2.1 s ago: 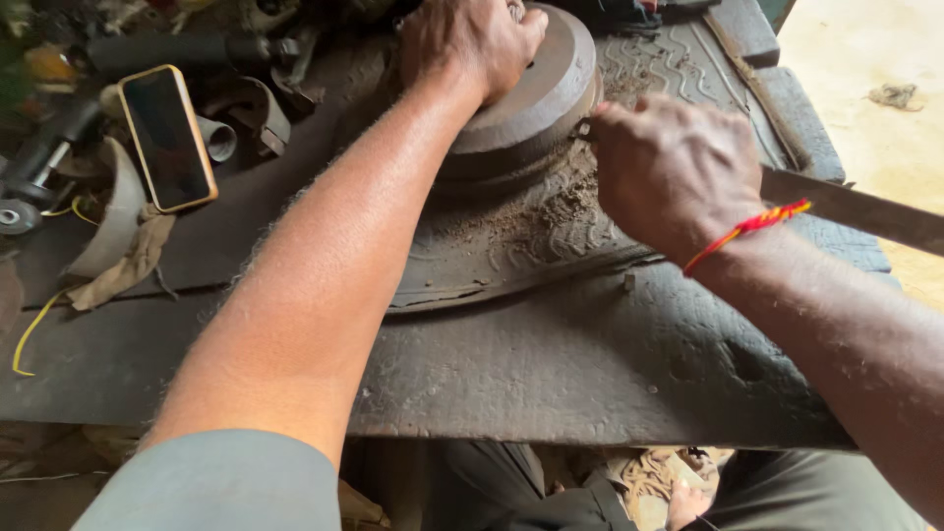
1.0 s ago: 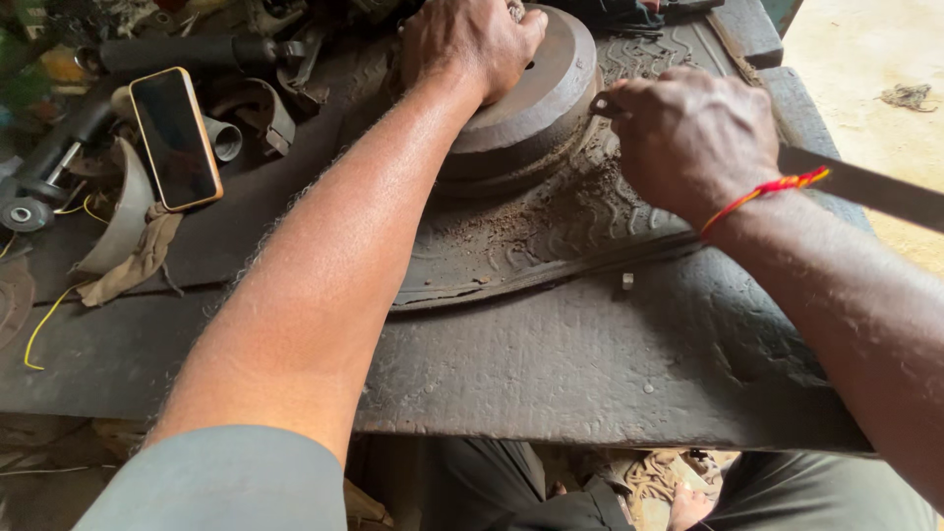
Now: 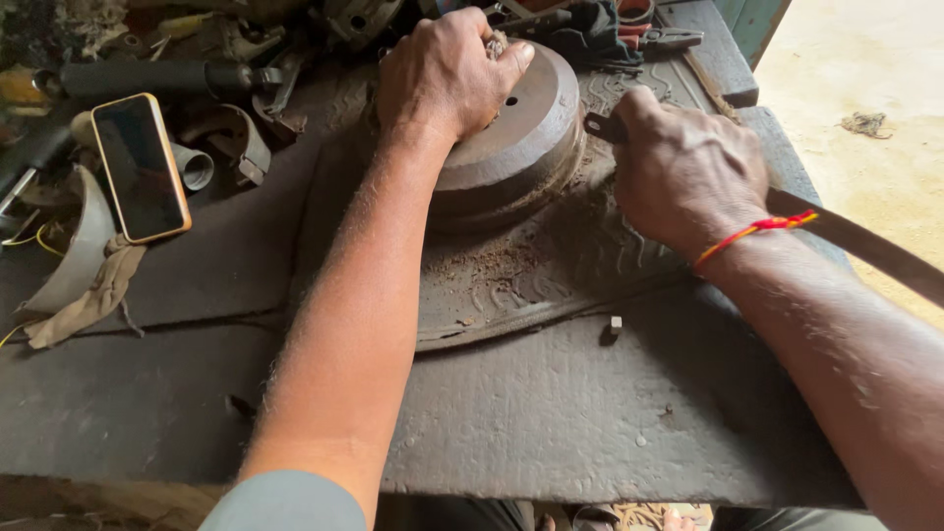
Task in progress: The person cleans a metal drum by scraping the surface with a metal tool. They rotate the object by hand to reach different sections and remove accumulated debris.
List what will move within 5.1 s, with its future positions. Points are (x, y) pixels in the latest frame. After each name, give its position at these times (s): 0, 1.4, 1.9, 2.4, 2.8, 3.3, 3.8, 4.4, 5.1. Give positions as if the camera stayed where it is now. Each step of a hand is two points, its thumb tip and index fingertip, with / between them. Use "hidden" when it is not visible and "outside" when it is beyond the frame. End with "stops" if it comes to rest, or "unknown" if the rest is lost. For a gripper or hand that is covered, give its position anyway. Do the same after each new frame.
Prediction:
round metal brake drum: (506, 136) (509, 140) (502, 133) (501, 137) (503, 129) (467, 124) stops
long flat hacksaw blade: (789, 209) (615, 106) (677, 76) (724, 62) (704, 61) (709, 40) (671, 87) (656, 100) (747, 1)
small dirty crumpled rag: (496, 44) hidden (490, 40) (492, 43) (493, 30) (360, 42) (334, 120) (346, 124) (334, 99)
left hand: (525, 48)/(489, 54) (527, 44)/(486, 53) (519, 51)/(482, 62) (524, 50)/(480, 65) (518, 40)/(478, 57) (396, 47)/(372, 46) (360, 108)/(339, 125) (365, 108)/(355, 122) (359, 99)/(346, 116)
right hand: (638, 145)/(639, 126) (630, 106)/(610, 105) (634, 127)/(602, 121) (629, 118)/(606, 116) (615, 133)/(594, 125) (615, 115)/(606, 111) (611, 128)/(608, 130) (573, 153)/(574, 145) (619, 86)/(625, 83)

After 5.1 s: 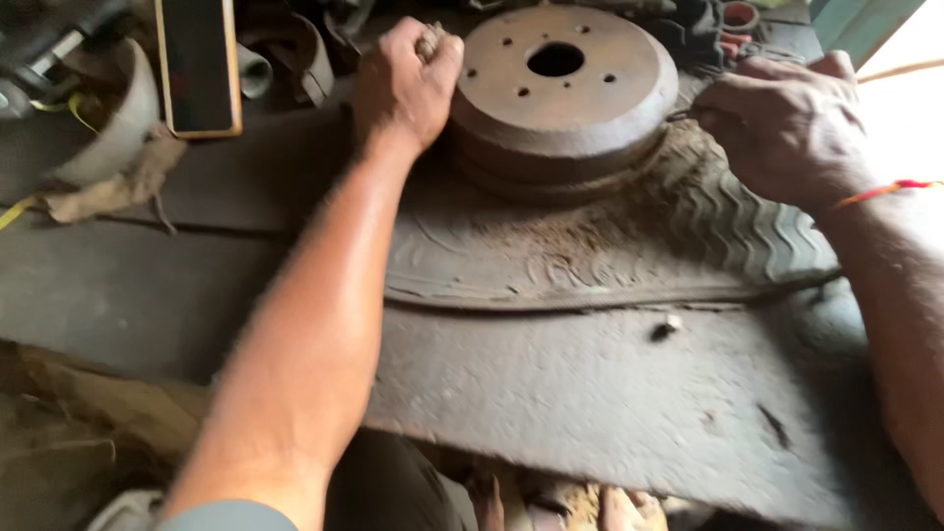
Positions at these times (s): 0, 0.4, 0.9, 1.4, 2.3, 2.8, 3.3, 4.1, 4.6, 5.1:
long flat hacksaw blade: (863, 80) (848, 134) (859, 142) (856, 136) (882, 127) (856, 126) (824, 132) (874, 123) (842, 132) (861, 146)
left hand: (455, 51)/(430, 65) (464, 35)/(444, 55) (460, 33)/(436, 48) (458, 31)/(438, 54) (458, 32)/(433, 53) (467, 31)/(449, 47) (466, 37)/(451, 55) (465, 31)/(446, 37) (461, 28)/(441, 41) unknown
right hand: (713, 121)/(717, 119) (694, 155)/(700, 151) (700, 166)/(696, 157) (693, 163)/(699, 165) (692, 159)/(701, 163) (688, 160)/(689, 158) (665, 165)/(672, 172) (717, 154)/(714, 146) (693, 159)/(685, 156) (685, 166)/(696, 170)

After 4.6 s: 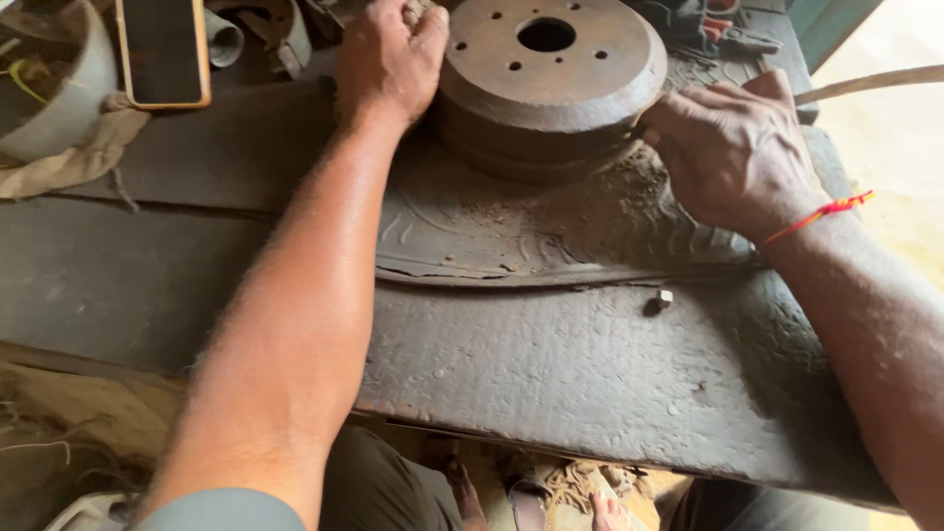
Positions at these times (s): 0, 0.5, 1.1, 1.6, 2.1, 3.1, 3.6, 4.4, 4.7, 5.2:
long flat hacksaw blade: (804, 99) (822, 113) (657, 121) (824, 109) (808, 133) (824, 125) (815, 116) (790, 130) (770, 141) (831, 105)
right hand: (666, 131)/(658, 128) (658, 139)/(669, 142) (661, 121)/(671, 120) (650, 136)/(662, 131) (652, 136)/(665, 139) (666, 125)/(682, 135) (666, 146)/(679, 145) (633, 151)/(650, 162) (616, 154)/(625, 171) (673, 134)/(679, 145)

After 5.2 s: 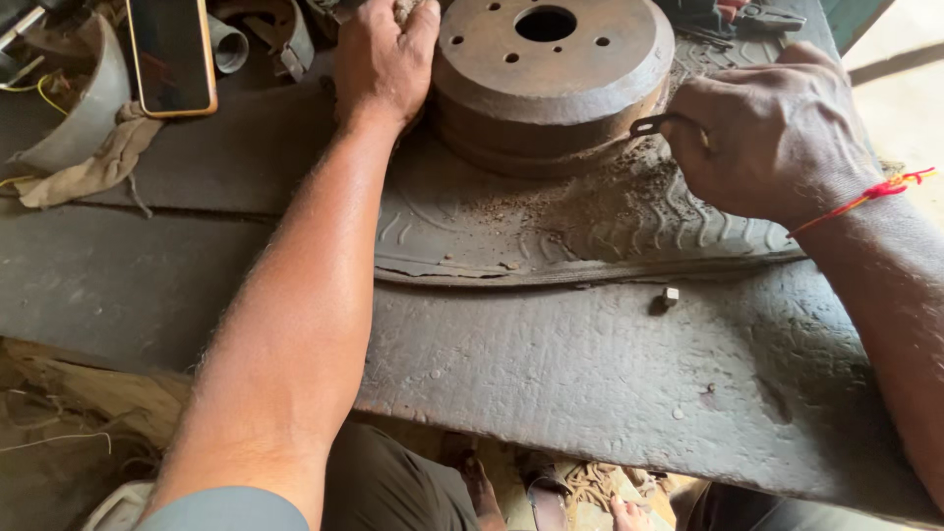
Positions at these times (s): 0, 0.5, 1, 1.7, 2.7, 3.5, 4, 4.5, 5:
long flat hacksaw blade: (855, 75) (928, 115) (880, 152) (858, 210) (882, 198) (797, 220) (902, 161) (859, 169) (712, 116)
right hand: (680, 116)/(687, 127) (734, 76)/(747, 86) (699, 80)/(704, 64) (658, 114)/(662, 107) (674, 135)/(675, 105) (600, 172)/(600, 172) (676, 124)/(678, 111) (634, 136)/(654, 145) (652, 130)/(662, 122)

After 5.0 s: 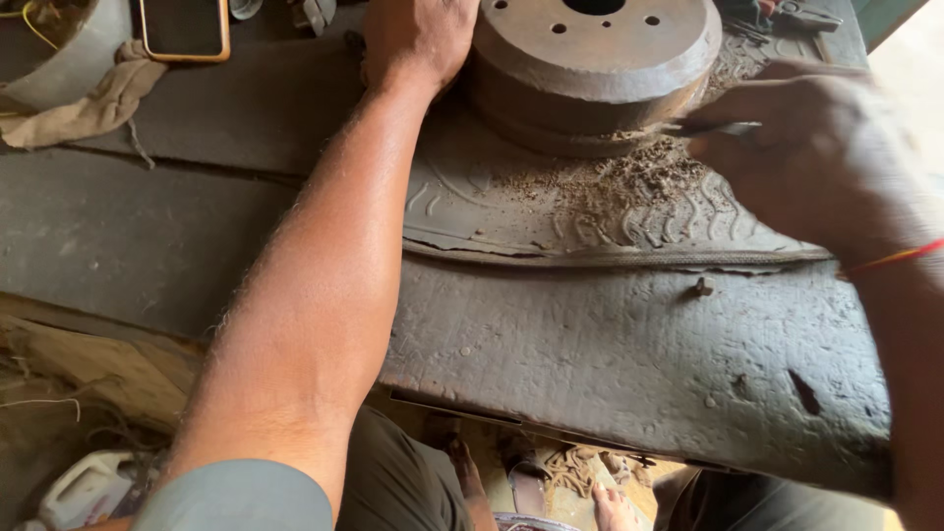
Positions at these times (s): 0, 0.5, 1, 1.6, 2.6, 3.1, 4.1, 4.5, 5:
long flat hacksaw blade: (745, 127) (931, 159) (901, 183) (827, 221) (875, 158) (873, 143) (860, 149) (924, 172) (877, 234)
right hand: (685, 135)/(694, 128) (727, 101)/(731, 88) (705, 119)/(716, 121) (595, 161)/(603, 148) (654, 151)/(655, 142) (626, 160)/(624, 150) (608, 164)/(607, 151) (702, 120)/(709, 99) (745, 127)/(752, 110)

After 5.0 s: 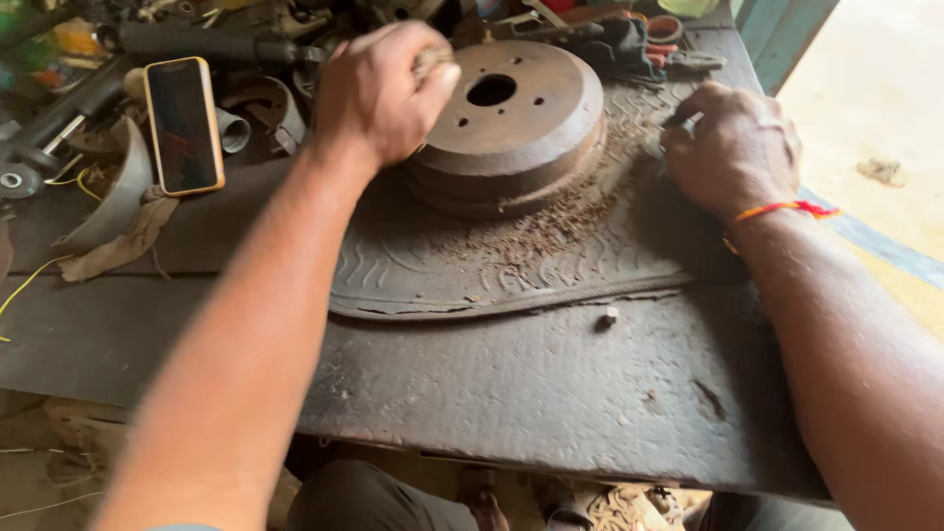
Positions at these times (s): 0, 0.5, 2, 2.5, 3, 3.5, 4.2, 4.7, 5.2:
round metal brake drum: (501, 127) (524, 123) (526, 122) (541, 143) (536, 131) (527, 134) stops
long flat hacksaw blade: (826, 215) (813, 224) (821, 152) (797, 148) (646, 22) (771, 79) (690, 83) (657, 101) (657, 112)
small dirty crumpled rag: (428, 63) (522, 76) (395, 81) (570, 83) (448, 69) (434, 67) (505, 82) stops
left hand: (446, 68)/(434, 65) (566, 122)/(540, 49) (526, 27)/(500, 35) (627, 84)/(618, 54) (613, 34)/(591, 50) (586, 53)/(577, 51) (520, 83)/(507, 75) stops
right hand: (673, 133)/(680, 115) (667, 134)/(673, 117) (673, 89)/(661, 68) (640, 102)/(640, 102) (654, 67)/(657, 67) (721, 69)/(702, 71) (647, 83)/(658, 81) (646, 87)/(649, 89) (645, 91)/(649, 91)

